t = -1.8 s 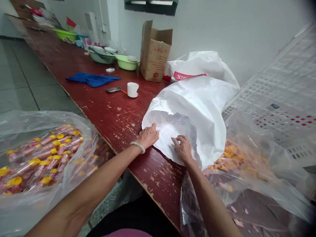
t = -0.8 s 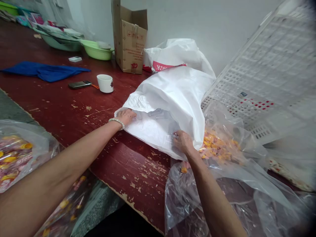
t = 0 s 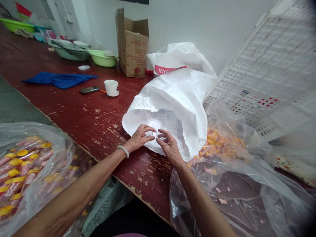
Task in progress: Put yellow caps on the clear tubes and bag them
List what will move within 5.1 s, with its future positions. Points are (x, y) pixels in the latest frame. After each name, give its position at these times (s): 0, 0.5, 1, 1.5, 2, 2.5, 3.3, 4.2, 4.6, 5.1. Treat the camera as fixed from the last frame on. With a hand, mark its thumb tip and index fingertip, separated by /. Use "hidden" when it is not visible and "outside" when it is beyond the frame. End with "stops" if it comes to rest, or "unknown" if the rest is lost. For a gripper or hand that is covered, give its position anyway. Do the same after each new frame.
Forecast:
bunch of clear tubes: (154, 134) (146, 132) (155, 135) (155, 140) (160, 146) (172, 170) (188, 186) (185, 178) (195, 191) (197, 194)
yellow cap with pink stem: hidden hidden hidden hidden hidden hidden (210, 192) (194, 178) (207, 196) (208, 198)
yellow cap with pink stem: hidden hidden hidden hidden hidden hidden hidden hidden (227, 191) (203, 188)
left hand: (154, 137)/(156, 132) (146, 136)/(149, 133) (156, 138)/(156, 133) (157, 147)/(162, 132) (167, 158)/(167, 142) (181, 181)/(178, 161) (200, 206)/(195, 182) (196, 194)/(188, 171) (200, 202)/(200, 183) (207, 214)/(204, 190)
right hand: (158, 138)/(159, 130) (160, 141)/(160, 135) (158, 137)/(159, 133) (157, 142)/(158, 132) (158, 145)/(165, 131) (219, 175)/(216, 169) (210, 199)/(213, 182) (235, 167)/(233, 163) (229, 197)/(228, 184) (205, 214)/(205, 191)

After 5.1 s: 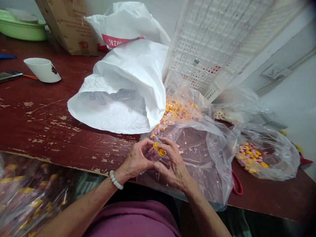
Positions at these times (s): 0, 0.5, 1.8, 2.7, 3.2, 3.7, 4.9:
bunch of clear tubes: (153, 153) (138, 144) (148, 153) (125, 147) (127, 147) (136, 148) (140, 151)
yellow cap with pink stem: (161, 152) (147, 141) hidden (135, 143) (136, 142) (145, 144) hidden
yellow cap with pink stem: (156, 146) (141, 136) hidden (129, 138) (130, 138) (139, 140) hidden
yellow cap with pink stem: hidden hidden hidden (119, 142) (120, 142) (130, 142) hidden
left hand: (160, 163)/(158, 148) (145, 153)/(140, 138) (149, 162)/(154, 150) (134, 155)/(129, 141) (136, 153)/(129, 140) (145, 156)/(138, 142) (148, 162)/(148, 152)
right hand: (155, 163)/(155, 147) (168, 131)/(166, 128) (150, 155)/(145, 149) (171, 133)/(173, 131) (150, 127)/(150, 123) (179, 137)/(176, 134) (143, 133)/(146, 121)

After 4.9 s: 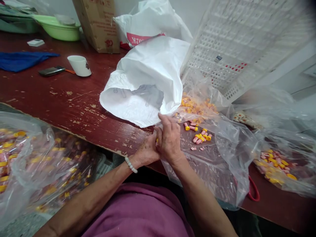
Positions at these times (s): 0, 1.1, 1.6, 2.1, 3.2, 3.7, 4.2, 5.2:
bunch of clear tubes: (157, 140) outside hidden hidden hidden hidden hidden hidden
bunch of clear tubes: hidden hidden hidden hidden hidden (141, 94) (140, 100) (141, 112)
left hand: (162, 151)/(164, 142) outside outside (132, 95)/(140, 91) (136, 92)/(135, 90) (141, 97)/(141, 96) (143, 106)/(142, 94) (148, 120)/(147, 110)
right hand: (162, 123)/(165, 112) (118, 146)/(114, 130) (144, 110)/(139, 105) (161, 106)/(160, 104) (159, 97)/(161, 99) (145, 97)/(146, 100) (136, 100)/(140, 97) (202, 136)/(198, 134)

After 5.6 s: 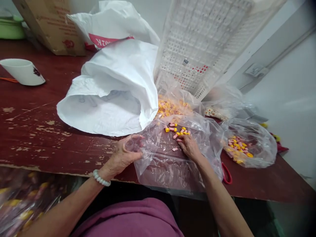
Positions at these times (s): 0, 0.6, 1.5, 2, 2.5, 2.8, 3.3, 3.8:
bunch of clear tubes: (135, 143) (153, 155) (146, 147) (149, 146) (160, 153) (147, 146) (152, 147) (159, 155)
yellow cap with pink stem: hidden (168, 151) (152, 140) (154, 140) (165, 148) (152, 138) (158, 141) (167, 153)
yellow cap with pink stem: hidden hidden hidden (169, 141) (167, 155) (152, 146) (158, 149) (163, 161)
yellow cap with pink stem: hidden hidden hidden hidden hidden hidden (170, 131) (165, 150)
left hand: (145, 153)/(145, 140) (153, 166)/(161, 154) (154, 160)/(154, 146) (153, 158)/(154, 145) (160, 165)/(166, 153) (153, 159)/(153, 143) (156, 161)/(157, 145) (154, 164)/(161, 157)
right hand: (180, 140)/(178, 139) (167, 155)/(161, 149) (174, 138)/(174, 137) (171, 143)/(169, 140) (182, 131)/(181, 121) (178, 127)/(175, 124) (174, 131)/(172, 130) (175, 127)/(171, 123)

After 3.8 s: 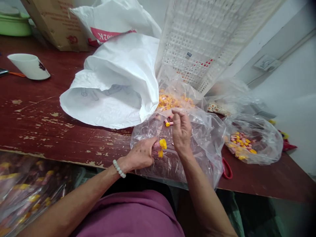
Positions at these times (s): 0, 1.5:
bunch of clear tubes: (157, 147) (150, 137)
yellow cap with pink stem: (164, 145) (155, 130)
yellow cap with pink stem: (160, 153) (155, 138)
yellow cap with pink stem: (162, 142) (149, 129)
left hand: (151, 156)/(158, 149) (154, 148)/(155, 135)
right hand: (172, 118)/(168, 114) (181, 128)/(180, 126)

